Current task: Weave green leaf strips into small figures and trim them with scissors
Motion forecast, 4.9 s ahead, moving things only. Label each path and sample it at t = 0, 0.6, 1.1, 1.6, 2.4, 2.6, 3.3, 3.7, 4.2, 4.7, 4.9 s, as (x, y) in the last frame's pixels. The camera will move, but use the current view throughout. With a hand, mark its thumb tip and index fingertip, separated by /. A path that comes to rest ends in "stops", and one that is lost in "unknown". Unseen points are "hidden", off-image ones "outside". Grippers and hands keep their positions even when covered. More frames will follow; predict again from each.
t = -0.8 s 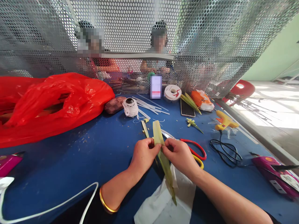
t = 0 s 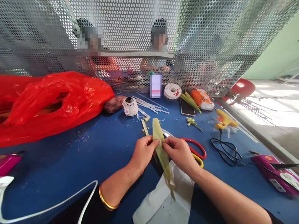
long green leaf: (163, 156) (165, 162) (166, 164) (167, 169) (168, 173) (169, 174) (168, 175) (169, 177) (163, 173) (161, 172) (163, 169)
left hand: (161, 140)/(162, 143) (165, 140)/(163, 144) (165, 141)/(165, 143) (163, 140)/(164, 142) (164, 139)/(163, 143) (164, 139)/(162, 146) (165, 141)/(163, 147) (163, 138)/(162, 145) (162, 134)/(161, 141) (106, 113)/(85, 108) (154, 132)/(149, 125)
right hand: (163, 143)/(164, 150) (163, 142)/(162, 146) (163, 142)/(161, 144) (162, 142)/(160, 143) (163, 141)/(161, 144) (163, 140)/(163, 145) (163, 140)/(160, 141) (162, 140)/(159, 142) (164, 138)/(164, 143) (163, 135)/(163, 140) (165, 133)/(164, 137)

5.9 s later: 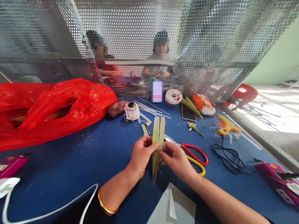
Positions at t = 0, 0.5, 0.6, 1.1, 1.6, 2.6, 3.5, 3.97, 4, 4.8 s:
long green leaf: (157, 147) (159, 149) (160, 149) (160, 146) (158, 143) (156, 137) (155, 131) (136, 130) (131, 129) (148, 131)
narrow green leaf strip: hidden hidden hidden hidden hidden hidden hidden (165, 134) (165, 133) (137, 139)
left hand: (161, 143)/(156, 143) (163, 143)/(160, 145) (163, 143)/(160, 145) (164, 144)/(162, 145) (162, 145)/(161, 144) (162, 145)/(161, 144) (163, 144)/(163, 144) (164, 146)/(162, 145) (163, 146)/(162, 145) (160, 141)/(158, 143)
right hand: (157, 152)/(159, 153) (160, 147)/(163, 152) (160, 146)/(163, 152) (161, 145)/(164, 150) (160, 147)/(162, 153) (160, 145)/(162, 153) (161, 144)/(163, 148) (160, 144)/(163, 148) (160, 144)/(163, 148) (161, 146)/(161, 151)

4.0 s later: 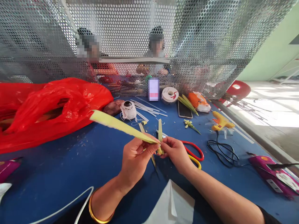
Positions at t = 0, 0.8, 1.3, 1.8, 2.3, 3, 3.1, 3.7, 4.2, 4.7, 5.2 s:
long green leaf: (127, 129) (144, 130) (162, 157) (166, 154) (161, 151) (161, 151) (161, 151) (161, 151) (161, 151) (162, 156) (168, 160)
narrow green leaf strip: (160, 132) (132, 139) stops
left hand: (159, 144)/(158, 143) (156, 139)/(154, 141) (163, 144)/(154, 148) (157, 141)/(158, 146) (159, 143)/(157, 147) (158, 145)/(157, 150) (158, 145)/(157, 150) (159, 146)/(158, 150) (159, 143)/(158, 146) (158, 143)/(157, 146) (162, 144)/(159, 149)
right hand: (157, 142)/(159, 147) (158, 144)/(158, 150) (156, 146)/(160, 150) (159, 143)/(160, 149) (157, 145)/(160, 149) (160, 146)/(161, 151) (160, 146)/(161, 151) (162, 147)/(161, 151) (159, 146)/(161, 151) (161, 146)/(162, 151) (161, 144)/(158, 145)

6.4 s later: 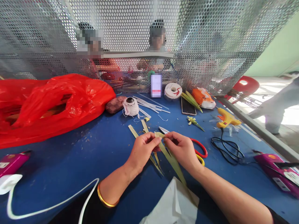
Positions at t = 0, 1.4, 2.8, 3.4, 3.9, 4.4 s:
long green leaf: (172, 159) (159, 136) (157, 136) (165, 136) (165, 134) (173, 128)
narrow green leaf strip: hidden hidden hidden (148, 145) (148, 148) (158, 187)
left hand: (164, 137)/(161, 143) (154, 129)/(150, 132) (159, 138)/(159, 139) (163, 141)/(162, 144) (163, 141)/(163, 143) (175, 163)/(178, 168)
right hand: (165, 139)/(163, 141) (160, 140)/(161, 146) (161, 139)/(162, 146) (162, 137)/(165, 143) (164, 136)/(165, 137) (170, 129)/(172, 130)

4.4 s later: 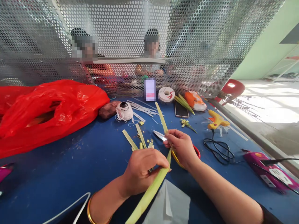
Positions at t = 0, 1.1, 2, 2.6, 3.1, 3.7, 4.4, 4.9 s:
long green leaf: (166, 132) (169, 122) (152, 136) (145, 137) (145, 148) (146, 144) (154, 128) (139, 139)
narrow green leaf strip: (149, 195) (126, 125) (110, 132) (112, 136) stops
left hand: (168, 168)/(171, 172) (139, 130)/(138, 132) (128, 140)/(127, 143) (131, 144)/(136, 140) (133, 142)/(137, 142) (136, 142)/(137, 143) (148, 155)/(147, 157) (135, 129)/(141, 129)
right hand: (164, 133)/(166, 134) (169, 129)/(170, 131) (156, 140)/(158, 144) (153, 145)/(154, 146) (148, 162)/(150, 150) (158, 152)/(157, 155) (166, 134)/(168, 141) (157, 152)/(152, 153)

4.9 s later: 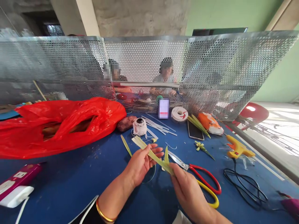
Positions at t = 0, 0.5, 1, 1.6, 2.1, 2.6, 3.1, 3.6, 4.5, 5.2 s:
long green leaf: (154, 156) (154, 175) (153, 173) (158, 190) (163, 188) (157, 194) (158, 194) (155, 193) (158, 189) (156, 196)
left hand: (151, 145)/(157, 146) (153, 152)/(158, 153) (157, 157)/(163, 155) (175, 171)/(180, 182) (179, 173)/(183, 189) (178, 170)/(181, 186) (178, 170)/(183, 182) (180, 171)/(178, 185) (175, 164)/(175, 172) (174, 166)/(175, 171)
right hand: (173, 174)/(167, 174) (176, 172)/(169, 168) (162, 194)/(161, 193) (179, 160)/(182, 160) (187, 155)/(182, 146) (179, 162)/(172, 155) (178, 158)/(177, 162) (176, 162)/(175, 163) (178, 161)/(177, 155) (177, 163)/(175, 161)

